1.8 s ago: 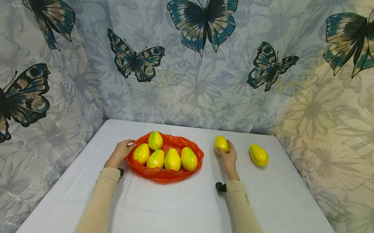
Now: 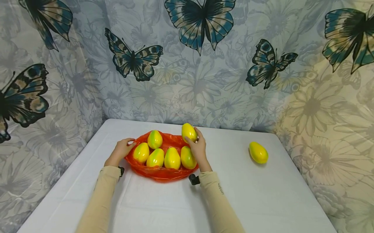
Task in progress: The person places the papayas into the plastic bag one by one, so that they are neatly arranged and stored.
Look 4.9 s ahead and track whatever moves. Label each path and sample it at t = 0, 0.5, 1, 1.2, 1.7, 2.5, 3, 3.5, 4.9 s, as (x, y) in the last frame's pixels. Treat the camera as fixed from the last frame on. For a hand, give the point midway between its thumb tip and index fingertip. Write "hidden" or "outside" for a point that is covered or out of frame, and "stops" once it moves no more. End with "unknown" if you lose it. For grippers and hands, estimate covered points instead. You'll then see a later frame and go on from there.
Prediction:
yellow papaya: (189, 133) (180, 135) (172, 136) (170, 137) (168, 138) stops
right hand: (195, 132) (186, 133) (177, 135) (175, 135) (175, 135) (173, 138) (173, 138) (175, 135) (200, 130)

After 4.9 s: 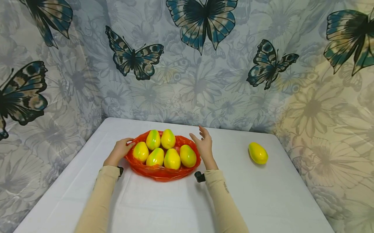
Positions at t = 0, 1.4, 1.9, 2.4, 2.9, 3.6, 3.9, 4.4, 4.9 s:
yellow papaya: (258, 153) (258, 153) (258, 153) (258, 153) (258, 153) (257, 153) (254, 151) (242, 145) (226, 140)
right hand: (200, 130) (231, 134) (249, 137) (265, 140) (272, 146) (267, 149) (263, 149) (250, 143) (234, 138)

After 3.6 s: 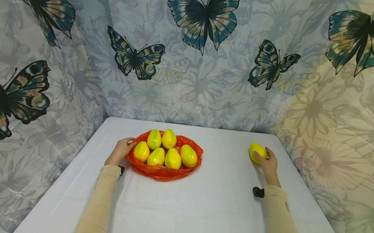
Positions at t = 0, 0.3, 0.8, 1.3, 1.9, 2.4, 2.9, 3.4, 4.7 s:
yellow papaya: (258, 153) (255, 151) (243, 146) (227, 140) (207, 137) (196, 135) (187, 135) (183, 136) (180, 137)
right hand: (268, 150) (264, 149) (251, 143) (234, 138) (215, 135) (203, 133) (193, 133) (189, 134) (185, 135)

